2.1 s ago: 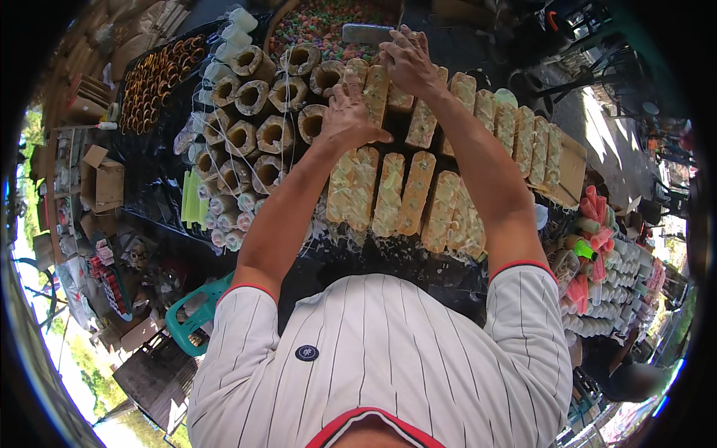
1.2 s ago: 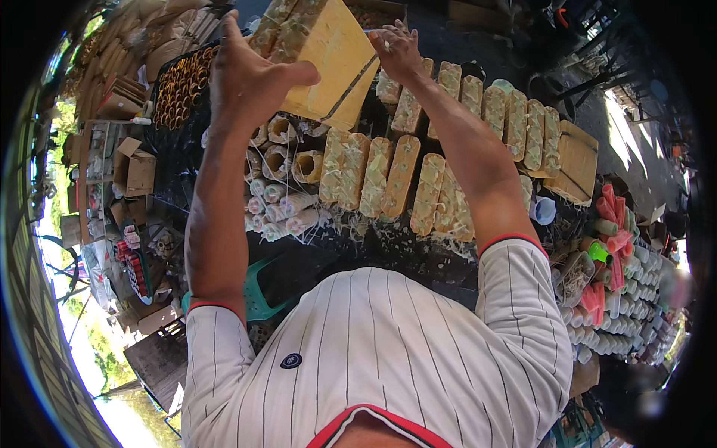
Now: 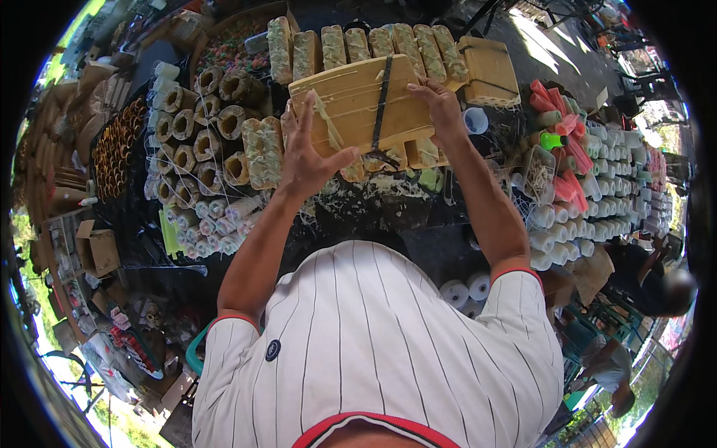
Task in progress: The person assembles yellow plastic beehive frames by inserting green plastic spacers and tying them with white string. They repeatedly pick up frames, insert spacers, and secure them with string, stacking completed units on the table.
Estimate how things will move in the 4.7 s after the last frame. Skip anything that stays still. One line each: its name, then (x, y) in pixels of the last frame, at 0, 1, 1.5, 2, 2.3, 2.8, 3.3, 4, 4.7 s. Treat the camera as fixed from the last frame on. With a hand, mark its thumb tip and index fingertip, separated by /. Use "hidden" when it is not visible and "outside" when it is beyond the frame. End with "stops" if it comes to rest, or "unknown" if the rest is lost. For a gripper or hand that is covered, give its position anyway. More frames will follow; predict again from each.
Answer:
yellow grooved mold half with pale green candles: (361, 110) (366, 105) (353, 103) (342, 107) (353, 111) (350, 106) (334, 102) (241, 228) (352, 238)
yellow grooved mold half: (361, 105) (367, 100) (354, 98) (342, 101) (353, 105) (349, 100) (339, 96) (241, 218) (348, 231)
strapped yellow mold with wax drips: (367, 130) hidden hidden hidden hidden hidden (353, 114) stops
dark flat metal scraper: hidden (416, 216) (415, 161) (407, 141) (416, 148) (421, 119) (412, 226) (399, 203) (399, 203)
black rubber strap: (382, 103) (376, 78) (361, 90) (348, 101) (358, 105) (348, 100) (308, 114) (263, 225) (312, 261)
left hand: (349, 150)/(308, 98) (378, 148)/(396, 81) (378, 128)/(414, 75) (398, 77)/(377, 42) (406, 73)/(369, 49) (398, 62)/(370, 55) (324, 15)/(324, 21) (163, 206)/(179, 188) (332, 267)/(314, 247)
right hand: (408, 85)/(402, 83) (424, 220)/(427, 217) (431, 171)/(429, 161) (420, 142)/(420, 137) (426, 141)/(422, 136) (417, 128)/(422, 131) (415, 218)/(421, 210) (291, 302)/(290, 246) (376, 214)/(358, 212)

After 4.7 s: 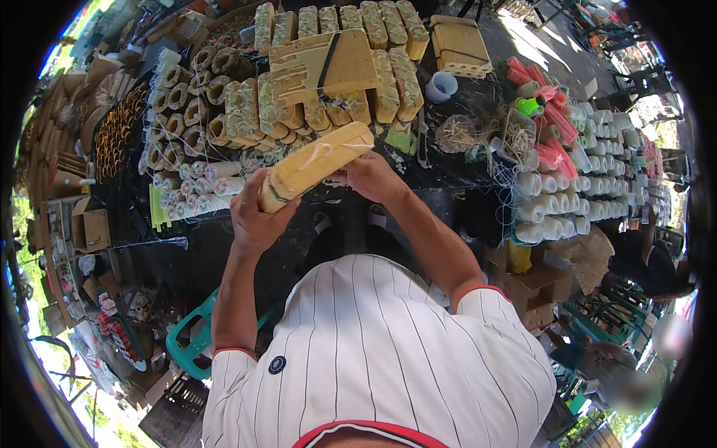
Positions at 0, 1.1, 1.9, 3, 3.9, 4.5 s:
yellow grooved mold half with pale green candles: (317, 170) (307, 187) (306, 195) (288, 190) (300, 198) (299, 197)
yellow grooved mold half: (314, 162) (308, 179) (311, 190) (289, 182) (299, 194) (299, 192)
dark flat metal scraper: (378, 164) (378, 164) (378, 164) (372, 163) (343, 157) (316, 160)
black rubber strap: (276, 192) (517, 96) hidden hidden hidden hidden
left hand: (294, 198)/(275, 167) (290, 198)/(307, 177) (293, 198)/(301, 176) (277, 179)/(267, 175) (293, 202)/(287, 189) (263, 194)/(283, 182)
right hand: (345, 153)/(328, 152) (501, 91)/(509, 93) (321, 215)/(325, 191) (369, 178)/(393, 163) (353, 166)/(353, 156) (326, 171)/(313, 158)

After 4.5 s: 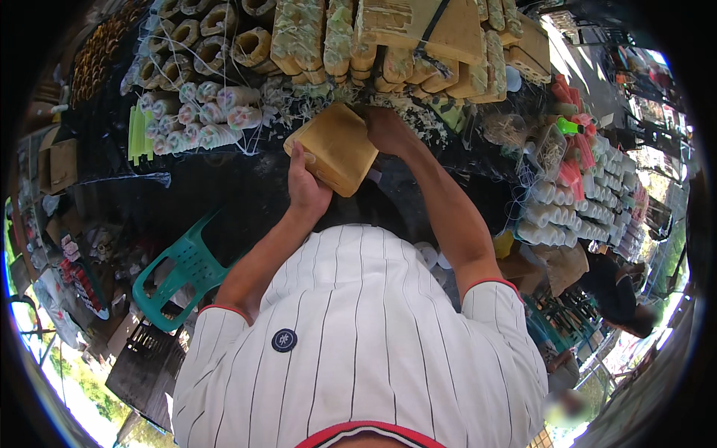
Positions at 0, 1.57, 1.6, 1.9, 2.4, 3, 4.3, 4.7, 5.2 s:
yellow grooved mold half with pale green candles: (333, 152) (323, 159) (324, 160) (325, 153) (319, 140) (339, 145) (338, 150) (330, 154) (327, 160)
dark flat metal scraper: (362, 113) hidden hidden hidden (305, 154) (385, 154) (367, 151) (371, 126) (318, 127)
left hand: (289, 143)/(313, 130) (285, 161)/(305, 145) (291, 161)/(306, 146) (320, 167)/(312, 147) (315, 181)/(301, 153) (327, 176)/(349, 145) (311, 168)/(305, 141) (336, 172)/(319, 152) (334, 180)/(318, 161)
right hand: (366, 127)/(350, 109) (330, 141)/(333, 128) (336, 138)/(339, 127) (334, 131)/(337, 123) (333, 156)/(329, 125) (398, 174)/(391, 150) (379, 163)/(376, 151) (381, 143)/(380, 138) (329, 138)/(327, 128)

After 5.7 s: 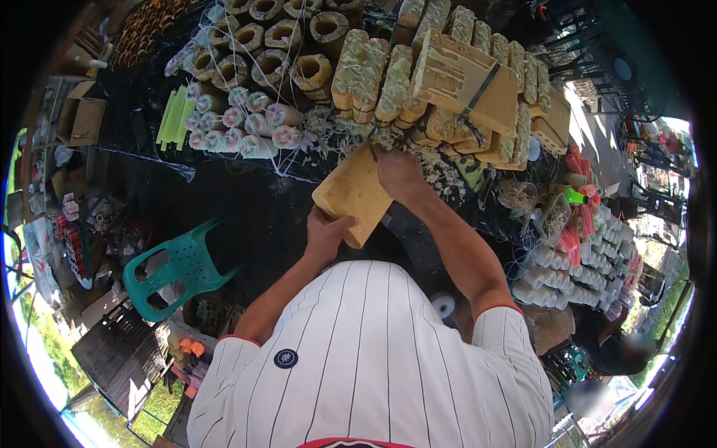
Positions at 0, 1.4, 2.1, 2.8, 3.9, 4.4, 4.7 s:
yellow grooved mold half with pale green candles: (354, 196) (390, 195) (399, 206) (397, 207) (376, 194) (393, 190) (409, 185)
yellow grooved mold half: (355, 190) (395, 200) (398, 200) (397, 201) (377, 189) (396, 182) (413, 177)
dark flat metal scraper: (376, 153) (412, 190) (434, 196) (430, 194) (457, 185) (447, 210) (456, 216)
left hand: (354, 218)/(339, 195) (363, 233)/(373, 196) (373, 236)/(390, 206) (375, 238)/(390, 210) (347, 197)/(344, 189) (397, 187)/(380, 172) (421, 174)/(396, 161)
right hand: (378, 172)/(373, 154) (414, 220)/(416, 198) (441, 206)/(441, 196) (433, 200)/(433, 196) (459, 192)/(469, 179) (450, 222)/(452, 208) (462, 229)/(463, 216)

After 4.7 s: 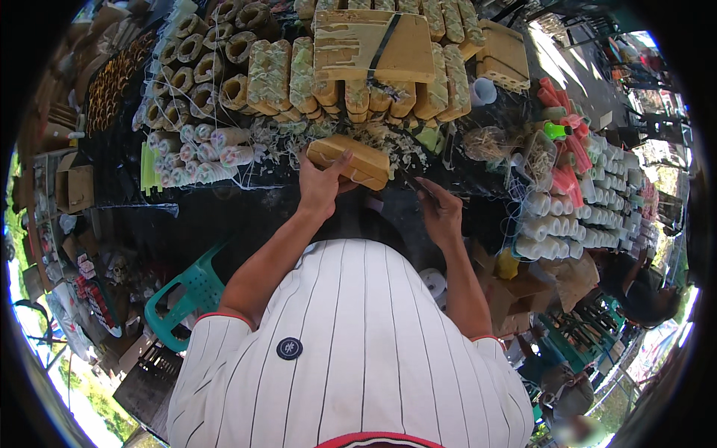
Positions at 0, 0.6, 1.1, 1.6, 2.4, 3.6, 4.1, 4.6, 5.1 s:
yellow grooved mold half with pale green candles: (348, 166) (358, 154) (357, 151) (356, 152) (358, 152) (356, 157) (347, 176) (303, 199) (306, 174)
yellow grooved mold half: (351, 157) (360, 147) (359, 144) (358, 145) (359, 145) (359, 147) (372, 138) (400, 165) (393, 172)
bunch of pale green candles: hidden hidden hidden hidden hidden hidden (349, 173) (303, 197) (307, 174)
left hand: (352, 151)/(333, 146) (364, 138)/(334, 131) (364, 137)/(330, 127) (365, 138)/(331, 129) (365, 141)/(333, 126) (357, 152)/(325, 128) (350, 181)/(328, 160) (274, 214)/(267, 187) (280, 157)/(290, 143)
right hand: (422, 195)/(419, 181) (429, 191)/(429, 183) (430, 189)/(428, 180) (427, 202)/(425, 183) (425, 194)/(423, 183) (404, 157)/(408, 143) (391, 152)/(389, 139) (416, 140)/(421, 132) (414, 146)/(418, 152)

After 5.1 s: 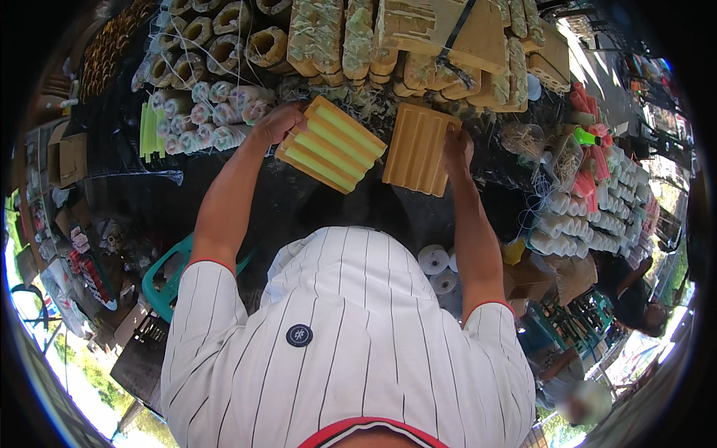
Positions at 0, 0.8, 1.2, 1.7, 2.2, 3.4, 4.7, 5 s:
yellow grooved mold half with pale green candles: (332, 143) (330, 140) (341, 136) (345, 136) (340, 135) (352, 141) (344, 137) (354, 142)
bunch of pale green candles: (333, 143) (330, 140) (342, 136) (340, 134) (335, 134) (352, 143) (347, 137) (355, 147)
left hand: (305, 124)/(315, 109) (323, 109)/(323, 95) (306, 115)/(303, 112) (306, 121)/(305, 117) (302, 118)/(302, 118) (335, 122)/(312, 109) (322, 148)/(296, 135) (326, 144)/(300, 136)
right hand: (448, 126)/(450, 131) (368, 162)/(364, 139) (388, 129)/(382, 113) (352, 139)/(385, 127) (349, 137)/(379, 115) (305, 110)/(316, 104) (304, 113)/(300, 106) (305, 129)/(298, 124)

